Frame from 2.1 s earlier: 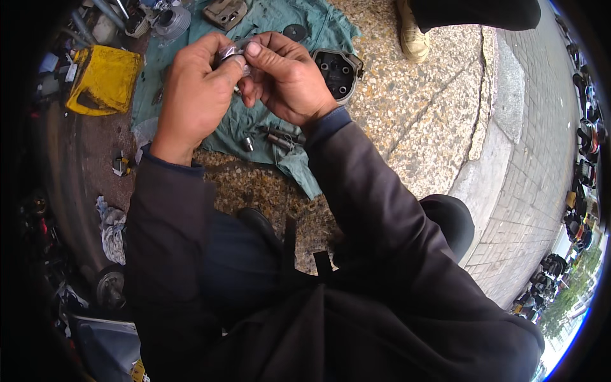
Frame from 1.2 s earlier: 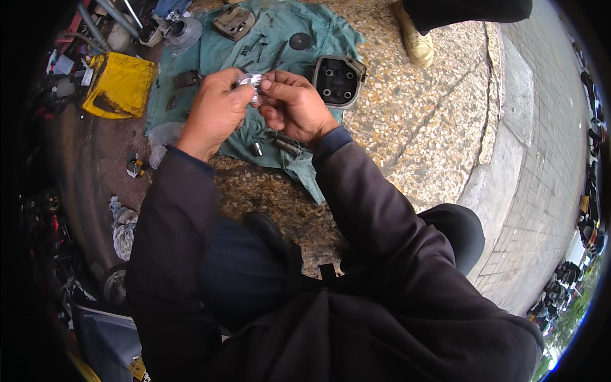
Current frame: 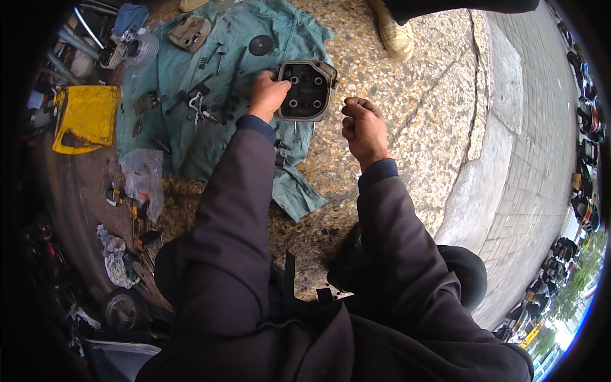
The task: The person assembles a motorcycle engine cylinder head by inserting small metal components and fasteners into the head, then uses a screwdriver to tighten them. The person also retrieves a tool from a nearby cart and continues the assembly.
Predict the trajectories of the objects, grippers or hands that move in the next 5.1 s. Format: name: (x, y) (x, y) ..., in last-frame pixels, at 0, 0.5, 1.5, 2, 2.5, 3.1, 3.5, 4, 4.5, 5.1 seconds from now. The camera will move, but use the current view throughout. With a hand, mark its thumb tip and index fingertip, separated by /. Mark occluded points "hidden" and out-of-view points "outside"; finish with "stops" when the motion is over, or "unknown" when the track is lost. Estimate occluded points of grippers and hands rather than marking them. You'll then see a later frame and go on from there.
metal engine cylinder head: (305, 91) (318, 97) (292, 124) (294, 127) (294, 117) (294, 105) (291, 111) (291, 113) (289, 114) (308, 96)
left hand: (286, 83)/(282, 78) (306, 87)/(282, 67) (288, 113)/(272, 89) (291, 111)/(271, 90) (282, 107)/(262, 93) (284, 107)/(259, 101) (287, 115)/(259, 114) (285, 118)/(259, 116) (285, 121)/(261, 118) (302, 104)/(276, 106)
right hand: (348, 103)/(348, 101) (343, 95)/(344, 90) (305, 113)/(307, 109) (300, 107)/(306, 108) (335, 99)/(333, 92) (325, 112)/(326, 113) (314, 123)/(315, 117) (311, 124)/(313, 119) (309, 125)/(313, 122) (331, 110)/(337, 105)

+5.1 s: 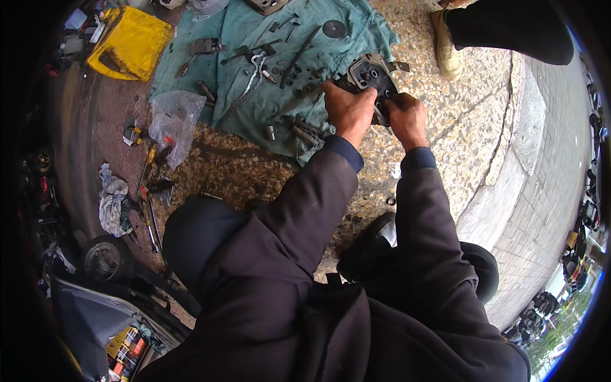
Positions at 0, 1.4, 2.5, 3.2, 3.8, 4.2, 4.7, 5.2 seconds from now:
metal engine cylinder head: (373, 84) (365, 86) (362, 98) stops
dark coil valve spring: hidden (248, 53) (264, 45) (324, 103) (318, 86) (303, 112) (297, 128) (279, 126)
left hand: (367, 89)/(340, 86) (238, 51)/(236, 45) (266, 49)/(263, 47) (322, 93)/(321, 94) (313, 65)/(321, 65) (304, 109)/(303, 100) (292, 125)/(301, 120) (295, 124)/(301, 123)
right hand: (387, 103)/(391, 101) (361, 114)/(393, 76) (335, 88)/(346, 67) (316, 106)/(326, 87) (318, 92)/(320, 68) (303, 118)/(299, 115) (292, 133)/(291, 124) (295, 134)/(296, 122)

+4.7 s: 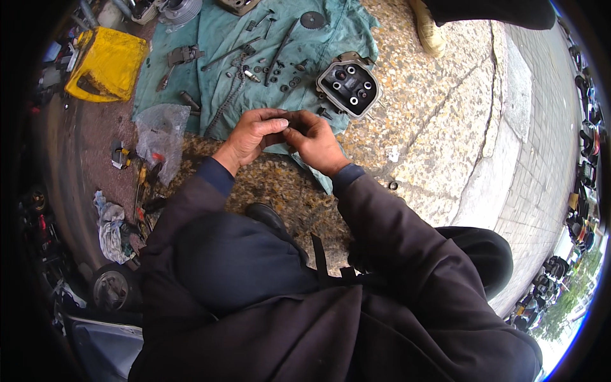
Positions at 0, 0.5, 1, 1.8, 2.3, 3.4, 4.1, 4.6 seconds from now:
metal engine cylinder head: (348, 86) (348, 86) (348, 86) (353, 85) (360, 80) (400, 95) (382, 77) outside
dark coil valve spring: (288, 124) (269, 125) (253, 126) (246, 120) (243, 119) hidden (233, 103) hidden
left hand: (283, 122)/(291, 116) (286, 120)/(291, 119) (254, 114)/(254, 111) (253, 121)/(247, 115) (250, 118)/(244, 112) (269, 28)/(270, 23) (259, 13)/(262, 13) unknown
right hand: (284, 130)/(281, 120) (286, 130)/(286, 117) (303, 124)/(306, 116) (348, 112)/(373, 73) (370, 92)/(383, 77) (439, 130)/(400, 105) (422, 111)/(371, 79) (494, 24)/outside

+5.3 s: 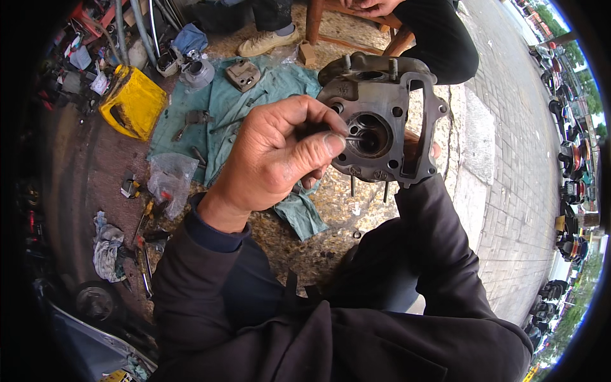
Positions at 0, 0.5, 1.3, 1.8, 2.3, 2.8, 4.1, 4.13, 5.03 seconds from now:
metal engine cylinder head: (379, 122) (386, 125) (340, 113) (354, 99) (387, 100) (375, 101) (394, 92) (393, 92) (436, 155)
thin steel engine valve: (351, 138) (355, 150) (303, 127) (324, 112) (349, 94) (347, 98) hidden hidden (427, 158)
left hand: (341, 140)/(342, 134) (354, 164)/(354, 149) (307, 114)/(311, 101) (309, 77)/(307, 57) (354, 101)/(341, 79) (349, 99)/(337, 80) (395, 157)/(366, 87) (395, 158)/(366, 87) (254, 105)/(251, 95)
right hand: (420, 148)/(361, 119) (427, 152)/(361, 120) (378, 142)/(341, 111) (378, 137)/(344, 109) (420, 152)/(376, 105) (410, 148)/(368, 106) (426, 135)/(377, 99) (425, 136)/(378, 99) (473, 176)/(437, 159)

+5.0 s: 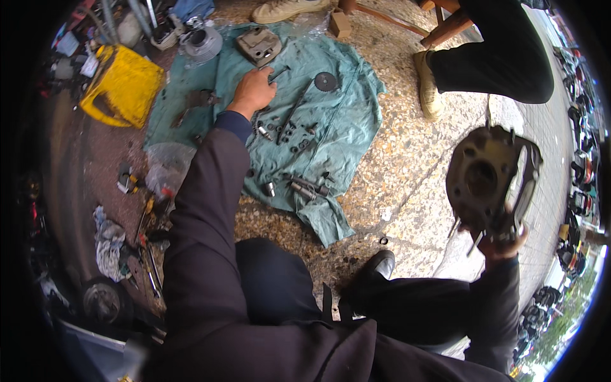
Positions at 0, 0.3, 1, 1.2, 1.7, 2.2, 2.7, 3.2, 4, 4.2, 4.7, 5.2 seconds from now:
metal engine cylinder head: (493, 183) (497, 238) (507, 174) (508, 159) (512, 162) (503, 157) (503, 152) (520, 164) (354, 134) (209, 126) (183, 182) (208, 214)
dark coil valve spring: (250, 173) (250, 173) (250, 173) (250, 173) (250, 173) (250, 173) (250, 173) (250, 173) (250, 173) (250, 173) (269, 179) (265, 200)
thin steel engine valve: (482, 183) (487, 246) (500, 180) (497, 163) (492, 166) hidden hidden hidden hidden hidden hidden hidden
thin steel engine valve: (281, 73) (294, 69) (407, 51) (577, 167) (563, 216) (556, 214) (540, 186) hidden hidden hidden hidden hidden
left hand: (273, 84)/(269, 71) (285, 78)/(290, 68) (398, 59)/(396, 46) (529, 149)/(537, 97) (526, 172)/(555, 157) (513, 175)/(539, 185) (496, 173)/(512, 160) (524, 227)/(491, 110) (230, 59)/(298, 68) (110, 124)/(150, 108) (134, 203)/(155, 184) (167, 223)/(182, 195)
right hand: (526, 220)/(493, 187) (522, 263)/(491, 232) (541, 222)/(488, 176) (542, 209)/(486, 149) (542, 206)/(475, 158) (537, 199)/(473, 152) (532, 199)/(472, 155) (500, 218)/(473, 152) (411, 178)/(432, 120) (354, 180)/(354, 156) (276, 195)/(271, 186) (262, 199)/(262, 195)

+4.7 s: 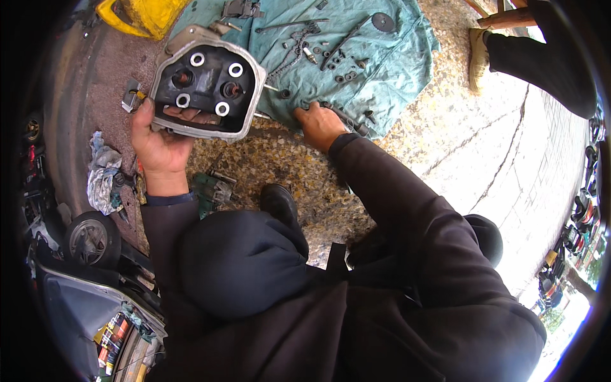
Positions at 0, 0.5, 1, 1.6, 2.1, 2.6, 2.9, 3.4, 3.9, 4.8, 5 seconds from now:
metal engine cylinder head: (207, 86) (227, 131) (238, 132) (238, 132) (265, 109) (293, 110) (299, 110) (260, 102) (261, 101) (262, 115) (295, 121)
dark coil valve spring: (305, 105) (295, 127) (296, 111) (299, 88) (328, 80) (302, 99) (290, 103) (277, 109) (274, 109) hidden hidden
long steel socket and dark rod tools: (342, 123) (342, 123) (342, 123) (342, 123) (342, 123) (340, 119) (339, 116) (337, 112) (354, 106) (386, 96) (388, 109)
left hand: (139, 106)/(170, 85) (174, 137)/(198, 108) (187, 135)/(208, 104) (192, 133)/(217, 106) (221, 103)/(246, 84) (270, 96)/(279, 78) (275, 96)/(287, 78) (219, 97)/(238, 79) (209, 97)/(233, 82) (220, 106)/(244, 90) (254, 105)/(275, 92)
right hand: (306, 126)/(301, 116) (291, 127)/(290, 124) (297, 103)/(301, 89) (306, 87)/(299, 87) (337, 87)/(326, 77) (299, 101)/(307, 80) (304, 105)/(310, 80) (335, 115)/(345, 106) (339, 130)/(344, 112) (375, 100)/(382, 92) (339, 103)/(331, 104)

